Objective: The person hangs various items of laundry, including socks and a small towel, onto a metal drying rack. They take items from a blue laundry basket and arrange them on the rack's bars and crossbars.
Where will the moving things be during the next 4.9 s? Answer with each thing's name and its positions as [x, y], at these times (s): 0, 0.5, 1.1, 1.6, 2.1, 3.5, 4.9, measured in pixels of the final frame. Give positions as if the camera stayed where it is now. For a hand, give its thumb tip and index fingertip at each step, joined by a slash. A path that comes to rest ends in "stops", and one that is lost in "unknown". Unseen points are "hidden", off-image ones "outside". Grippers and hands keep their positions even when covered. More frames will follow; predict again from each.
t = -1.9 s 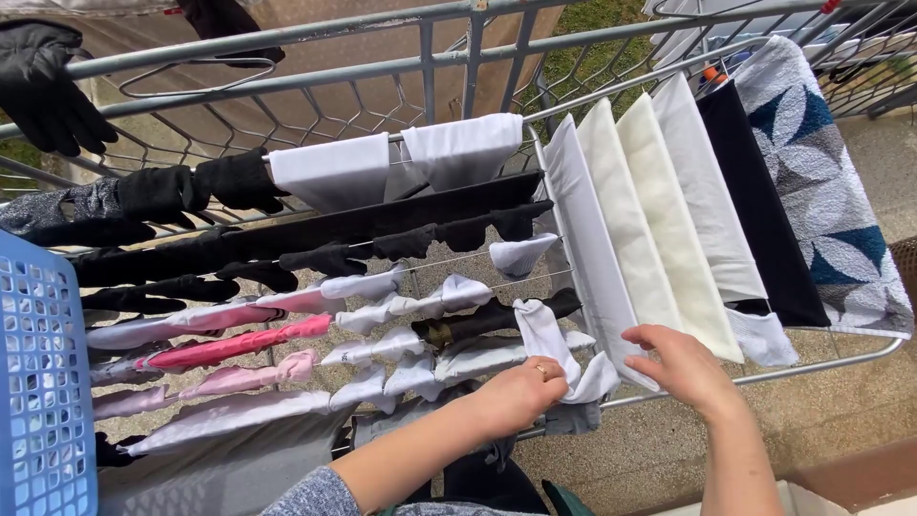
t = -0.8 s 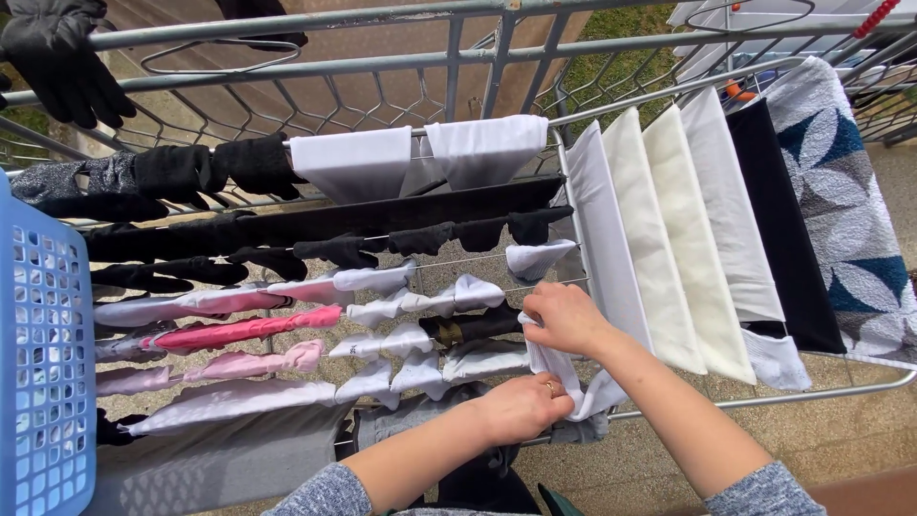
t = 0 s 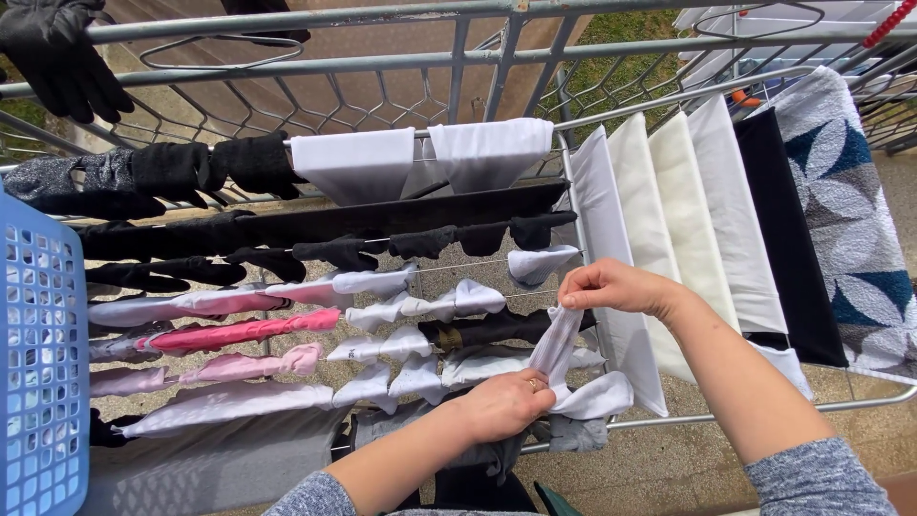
white sock: [556, 365] [562, 368] [600, 318] [602, 293] [592, 267] [544, 287] [570, 303]
left hand: [538, 410]/[539, 404] [546, 401]/[540, 400] [530, 321]/[533, 320] [541, 307]/[542, 306] [538, 297]/[531, 296] [565, 317]/[555, 318] [560, 272]/[576, 262]
right hand: [565, 305]/[571, 315] [582, 365]/[578, 348] [658, 330]/[659, 318] [662, 283]/[655, 275] [633, 233]/[635, 224] [552, 320]/[564, 294] [581, 297]/[584, 288]

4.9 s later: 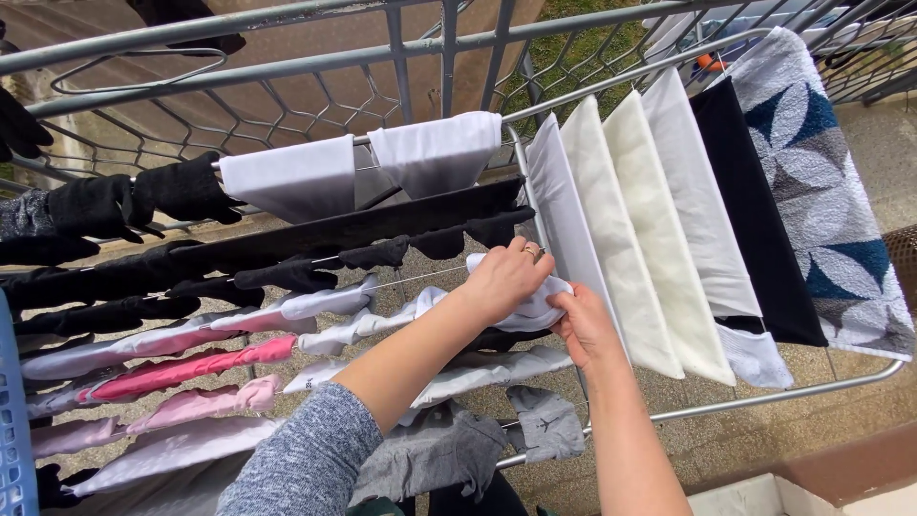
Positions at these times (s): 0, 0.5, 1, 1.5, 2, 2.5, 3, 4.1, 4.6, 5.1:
white sock: [536, 307] [533, 297] [531, 288] [536, 291] [540, 286] [530, 282] stops
left hand: [523, 275]/[538, 263] [528, 266]/[515, 277] [511, 290]/[504, 265] [507, 289]/[504, 285] [508, 304]/[503, 289] [391, 309]/[391, 303] [6, 508]/[15, 496] outside outside outside
right hand: [547, 298]/[551, 288] [547, 287]/[549, 274] [544, 283]/[545, 273] [565, 278]/[563, 281] [572, 291]/[574, 288] [482, 311]/[509, 311] [458, 346]/[459, 318] [298, 411]/[299, 371] outside outside

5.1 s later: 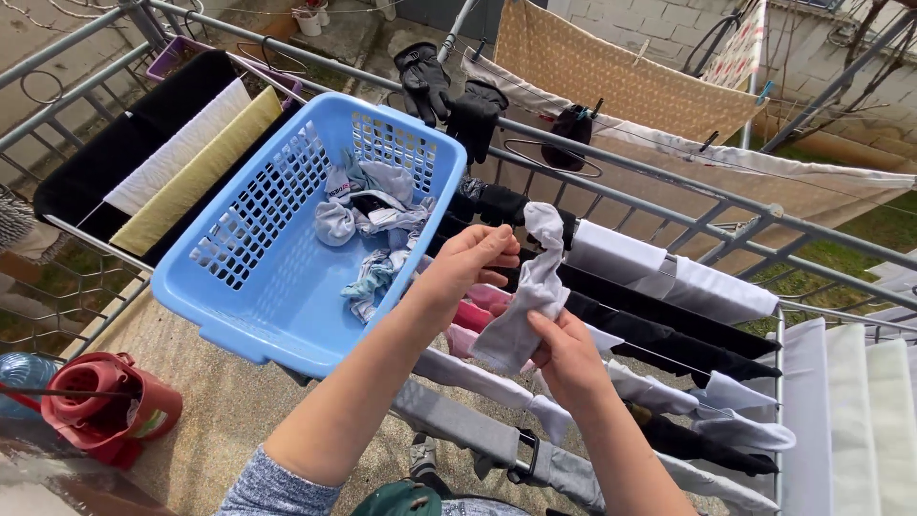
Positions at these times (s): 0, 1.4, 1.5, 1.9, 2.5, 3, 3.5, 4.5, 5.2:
white ribbed sock: [533, 291] [544, 352] [544, 353] [534, 356] [534, 353] [512, 359] [522, 366] [508, 361] [487, 361]
left hand: [509, 227]/[515, 242] [535, 365]/[528, 348] [529, 366]/[522, 354] [519, 344]/[510, 340] [529, 378]/[524, 344] [484, 354]/[489, 345] [526, 377]/[508, 366] [505, 363]/[499, 357] [464, 367]/[465, 361]
right hand: [523, 307]/[512, 301] [569, 348]/[557, 349] [571, 345]/[562, 349] [555, 356]/[550, 343] [541, 353]/[547, 347] [525, 359]/[532, 349] [528, 370]/[534, 361] [520, 366]/[526, 355] [486, 376]/[502, 362]

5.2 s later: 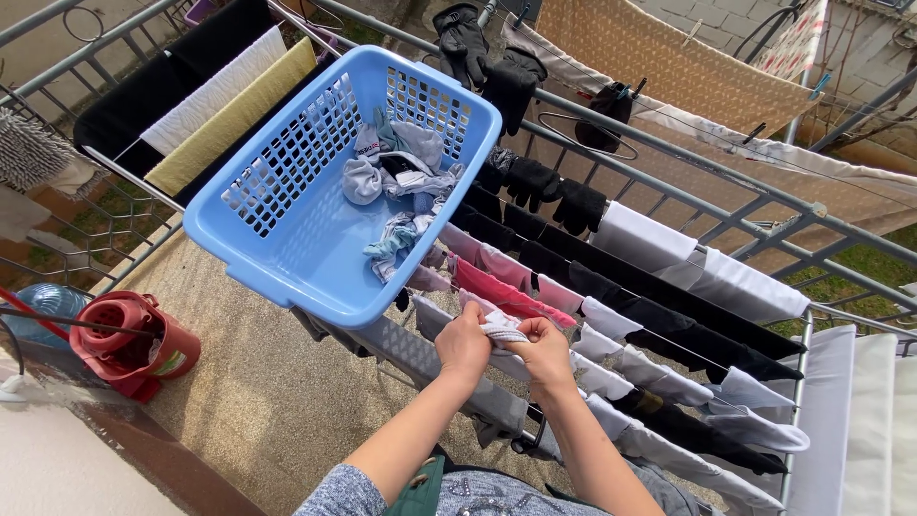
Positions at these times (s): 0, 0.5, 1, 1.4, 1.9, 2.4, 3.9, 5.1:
left hand: [478, 330]/[480, 325] [499, 334]/[493, 326] [508, 338]/[505, 328] [488, 324]/[489, 321] [481, 321]/[483, 312] [479, 322]/[484, 320] [486, 315]/[488, 312] [504, 332]/[508, 322]
right hand: [499, 340]/[517, 328] [504, 336]/[520, 326] [528, 324]/[532, 321] [521, 327]/[525, 321] [500, 327]/[518, 309] [498, 347]/[503, 319] [510, 328]/[528, 314] [535, 295]/[525, 305]

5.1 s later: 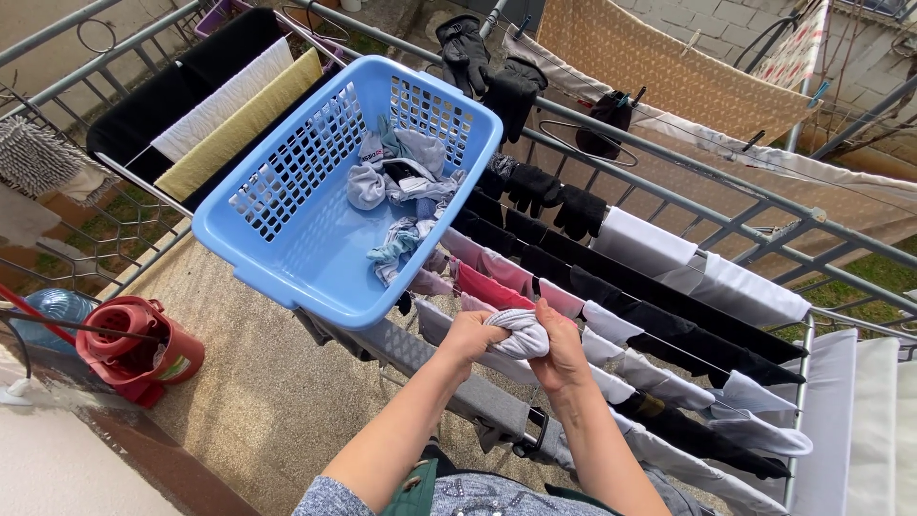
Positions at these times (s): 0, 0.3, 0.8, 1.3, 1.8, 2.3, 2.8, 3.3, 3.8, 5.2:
white ribbed sock: [519, 334] [517, 334] [512, 336] [495, 326] [533, 334] [569, 335] [563, 333] [572, 335] [582, 353] [558, 368]
left hand: [506, 334]/[510, 325] [518, 335]/[516, 326] [506, 308]/[514, 320] [493, 303]/[498, 313] [470, 312]/[471, 319] [454, 322]/[443, 336] [452, 320]/[427, 318] [449, 336]/[445, 329] [551, 372]/[554, 352] [503, 316]/[496, 322]
right hand: [536, 298]/[527, 307] [525, 294]/[519, 307] [525, 294]/[515, 308] [522, 317]/[515, 318] [621, 292]/[605, 305] [716, 303]/[701, 317] [689, 306]/[676, 298] [693, 299]/[693, 285] [605, 315]/[594, 294] [649, 379]/[642, 371]

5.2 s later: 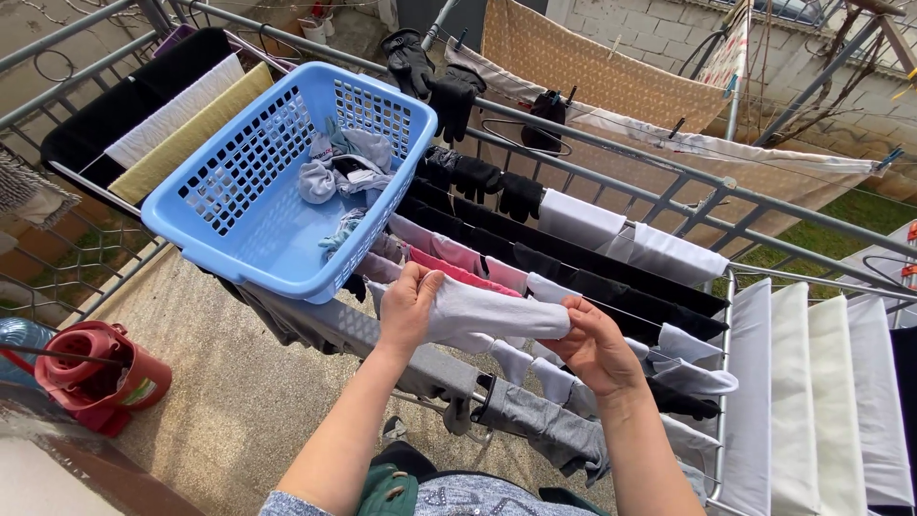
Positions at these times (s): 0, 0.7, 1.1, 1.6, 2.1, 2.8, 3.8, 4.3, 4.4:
white ribbed sock: [490, 314] [499, 311] [484, 339] [463, 304] [444, 300] [512, 319] [695, 292] [710, 326] [720, 327]
left hand: [438, 272]/[434, 281] [453, 276]/[467, 292] [498, 297]/[511, 296] [464, 262]/[472, 257] [417, 245]/[420, 250] [503, 332]/[517, 310] [637, 291]/[632, 286] [656, 324]/[645, 321] [663, 326]/[648, 323]
right hand: [567, 312]/[563, 309] [579, 294]/[581, 277] [527, 275]/[540, 270] [471, 327]/[477, 325] [485, 329]/[490, 342] [586, 307]/[585, 296] [769, 300]/[775, 282] [776, 329]/[782, 315] [790, 330]/[791, 319]

